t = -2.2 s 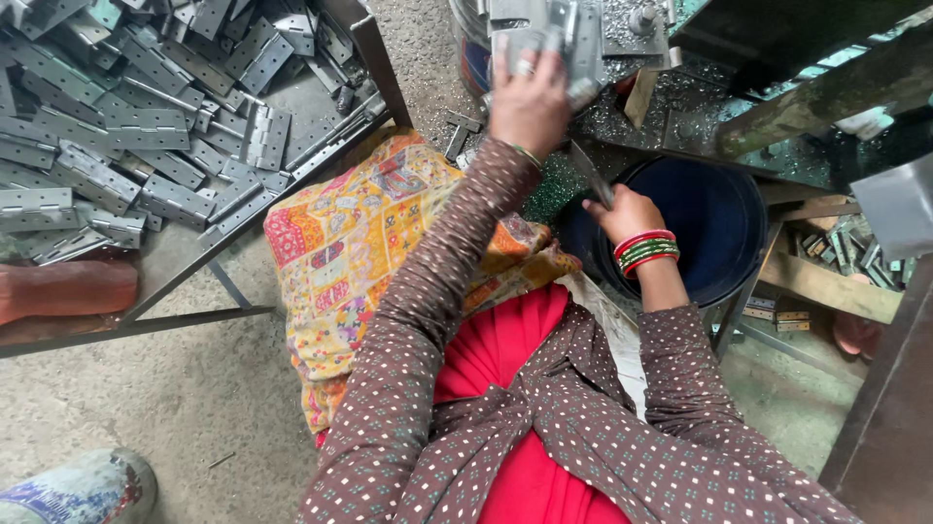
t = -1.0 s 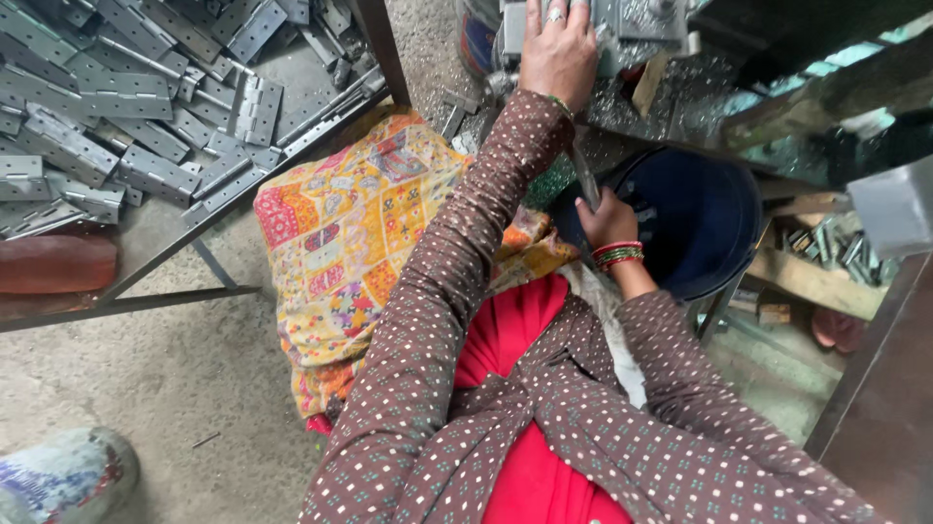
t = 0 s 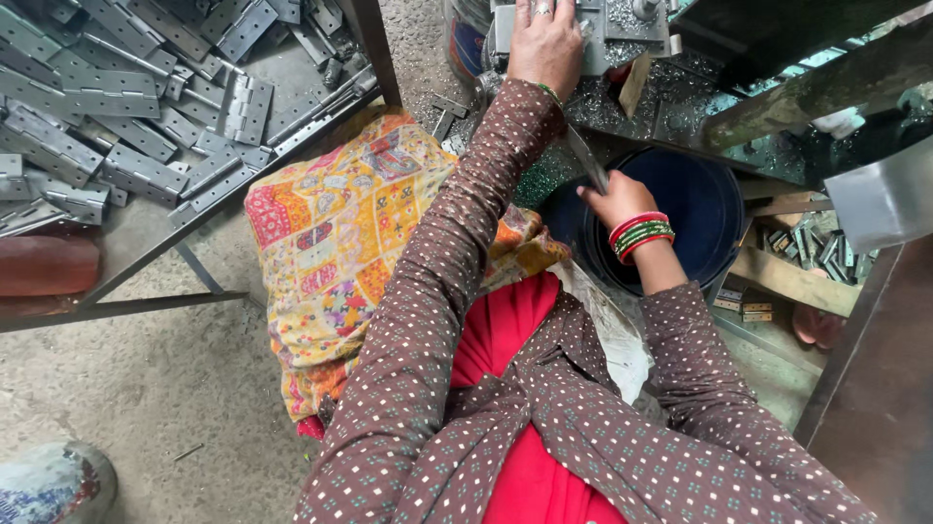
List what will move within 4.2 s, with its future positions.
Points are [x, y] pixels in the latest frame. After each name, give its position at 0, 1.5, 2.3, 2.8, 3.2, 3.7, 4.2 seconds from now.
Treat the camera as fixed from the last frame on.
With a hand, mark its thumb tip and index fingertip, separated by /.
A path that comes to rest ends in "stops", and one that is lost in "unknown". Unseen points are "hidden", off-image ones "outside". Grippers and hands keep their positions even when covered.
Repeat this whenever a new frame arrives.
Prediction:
metal machine lever: [588, 162] [606, 148] [585, 155] [573, 144] [575, 138] [578, 137] [584, 138]
steel hinge: [571, 10] outside stops
steel hinge: [144, 173] hidden hidden hidden [143, 142] outside outside
right hand: [582, 194]/[606, 194] [597, 188]/[620, 199] [581, 196]/[599, 208] [569, 182]/[594, 195] [569, 173]/[596, 184] [574, 171]/[602, 174] [576, 169]/[602, 169]

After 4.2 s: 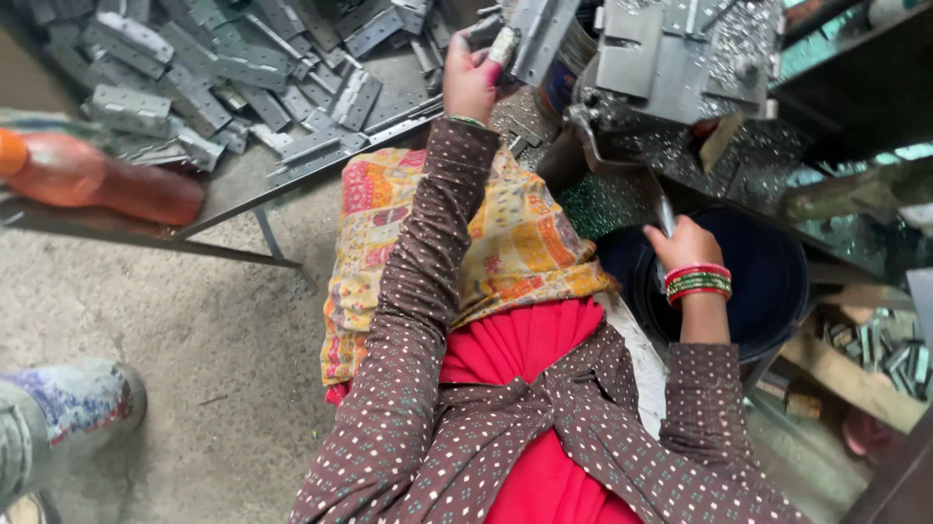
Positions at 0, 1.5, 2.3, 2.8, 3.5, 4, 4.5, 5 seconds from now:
metal machine lever: [659, 201] [642, 213] [641, 214] [640, 213] [637, 207] [649, 198] stops
steel hinge: [539, 33] [665, 69] [663, 71] [660, 60] [667, 77] [672, 92] [651, 51] [664, 74]
left hand: [501, 52]/[487, 34] [665, 92]/[666, 71] [664, 83]/[664, 70] [659, 77]/[658, 65] [658, 54]/[656, 56] [664, 126]/[672, 108] [655, 65]/[652, 41] [660, 104]/[661, 78]
right hand: [646, 228]/[670, 233] [627, 231]/[644, 235] [629, 236]/[653, 242] [625, 235]/[641, 237] [627, 231]/[646, 234] [640, 224]/[663, 230] stops

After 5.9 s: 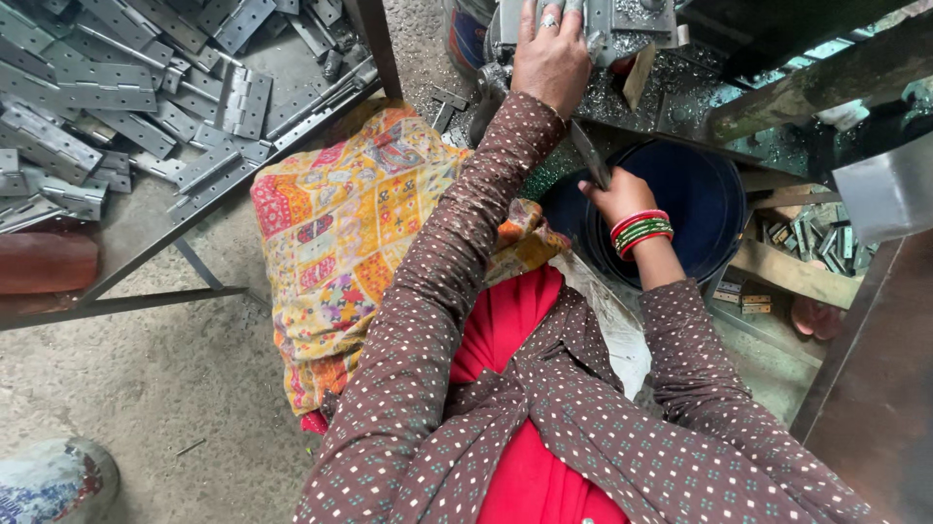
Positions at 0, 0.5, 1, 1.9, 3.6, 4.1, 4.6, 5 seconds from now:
metal machine lever: [589, 154] [578, 170] [578, 166] [589, 164] [596, 146] [596, 131] [579, 125] [572, 131]
steel hinge: [579, 20] [571, 19] [570, 9] [575, 9] outside outside outside hidden
steel hinge: [111, 86] [111, 86] [111, 86] [111, 86] hidden hidden outside outside
right hand: [580, 190]/[600, 190] [568, 196]/[585, 191] [569, 193]/[586, 194] [579, 196]/[604, 193] [585, 182]/[602, 193] [588, 168]/[614, 176] [576, 157]/[601, 156] [565, 161]/[593, 161]

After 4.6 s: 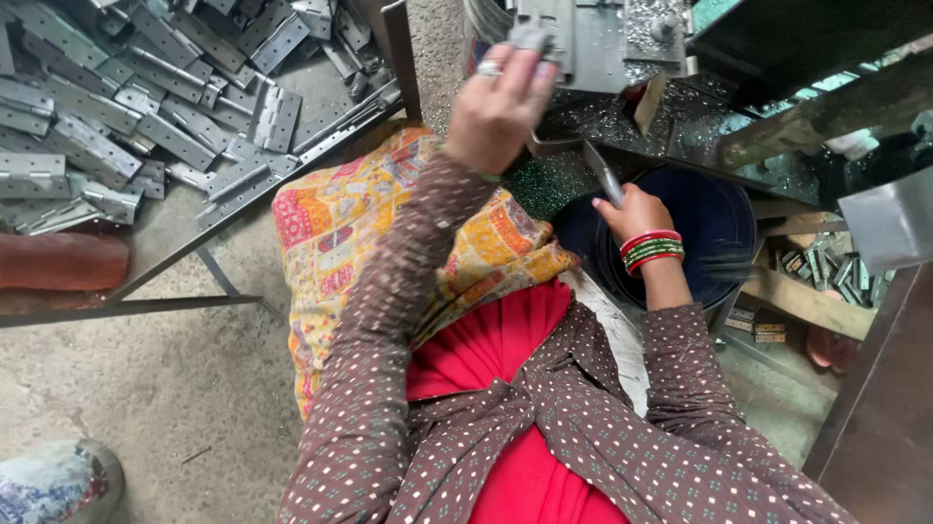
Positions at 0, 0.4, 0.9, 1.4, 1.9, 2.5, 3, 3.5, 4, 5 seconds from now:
metal machine lever: [602, 170] [595, 175] [592, 178] [595, 178] [585, 191] [589, 191] [588, 188] [597, 181] [598, 180] [587, 192]
steel hinge: [536, 26] [595, 47] [588, 36] [588, 37] [588, 37] [587, 31] [590, 45] [592, 59] [610, 42] [593, 46]
left hand: [535, 79]/[546, 59] [580, 100]/[581, 71] [579, 65]/[576, 49] [586, 59]/[583, 47] [587, 67]/[588, 54] [582, 51]/[582, 46] [581, 33]/[583, 37] [599, 97]/[586, 91] [637, 52]/[632, 20] [600, 79]/[586, 37]
right hand: [599, 201]/[623, 200] [588, 204]/[616, 205] [585, 207]/[608, 207] [589, 210]/[615, 211] [576, 216]/[595, 214] [581, 215]/[597, 216] [582, 209]/[599, 213] [591, 209]/[616, 214] [591, 209]/[613, 215] [583, 217]/[601, 221]

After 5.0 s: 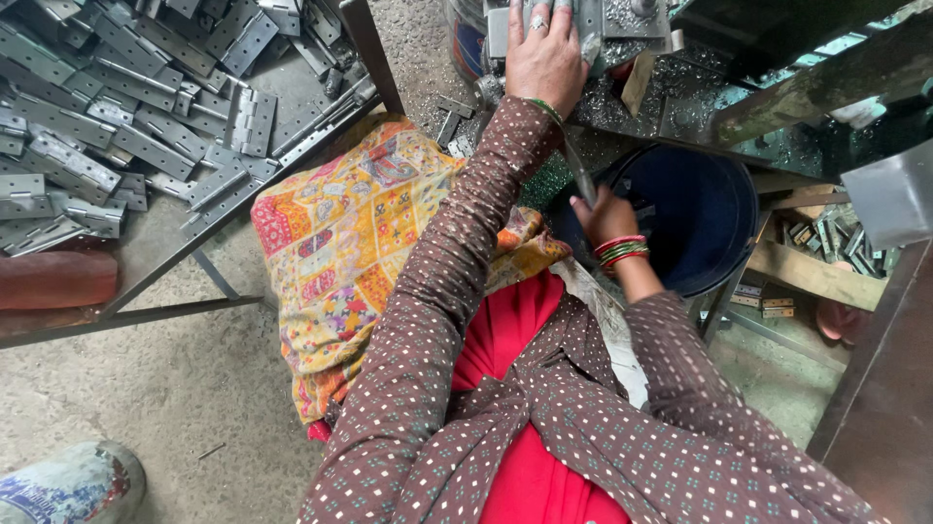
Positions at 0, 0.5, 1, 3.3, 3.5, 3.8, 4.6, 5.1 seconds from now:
metal machine lever: [579, 173] [585, 154] [583, 175] [597, 167] [604, 164] [608, 145] [593, 156] [594, 157]
steel hinge: [571, 20] [563, 12] [574, 20] outside outside outside hidden hidden
steel hinge: hidden hidden hidden hidden hidden [233, 62] [533, 20] [577, 31]
left hand: [583, 55]/[565, 11] [568, 43]/[562, 32] [579, 44]/[579, 37] unknown
right hand: [576, 199]/[596, 203] [583, 192]/[608, 191] [574, 202]/[594, 198] [587, 207]/[609, 218] [594, 199]/[619, 207] [603, 182]/[632, 183] [586, 186]/[614, 182] [588, 187]/[616, 187]

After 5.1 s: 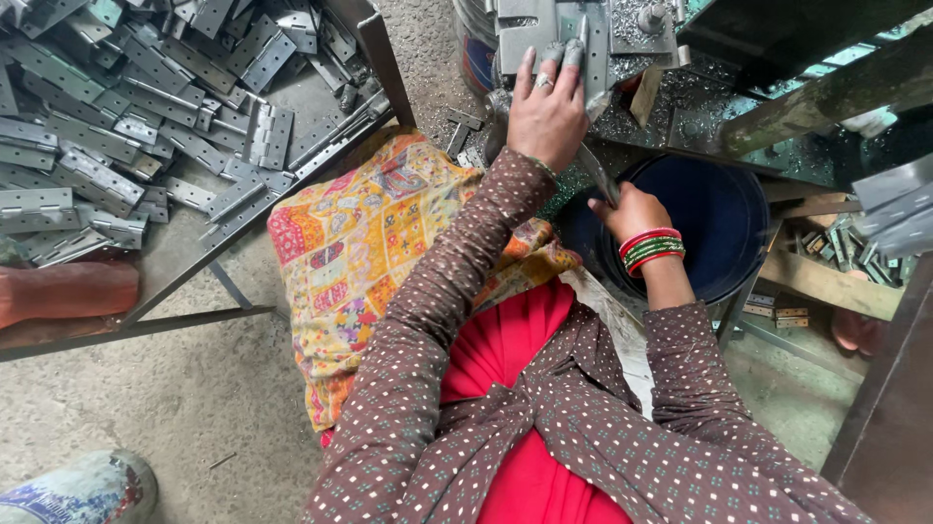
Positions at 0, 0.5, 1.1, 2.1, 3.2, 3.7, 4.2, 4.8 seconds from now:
metal machine lever: [598, 173] [592, 180] [596, 170] [582, 184] [585, 184] [591, 179] [599, 176] [595, 172]
steel hinge: [580, 52] [581, 39] [581, 32] [569, 27] hidden [566, 37] [593, 43] [577, 45]
left hand: [575, 99]/[570, 74] [578, 62]/[574, 28] [587, 64]/[575, 28] [580, 50]/[571, 29] [566, 21]/[565, 29] [577, 67]/[569, 63] [606, 75]/[608, 60] [577, 74]/[562, 42]
right hand: [593, 204]/[620, 202] [588, 208]/[610, 207] [591, 202]/[613, 200] [575, 210]/[594, 210] [577, 209]/[602, 206] [585, 212]/[616, 207] stops

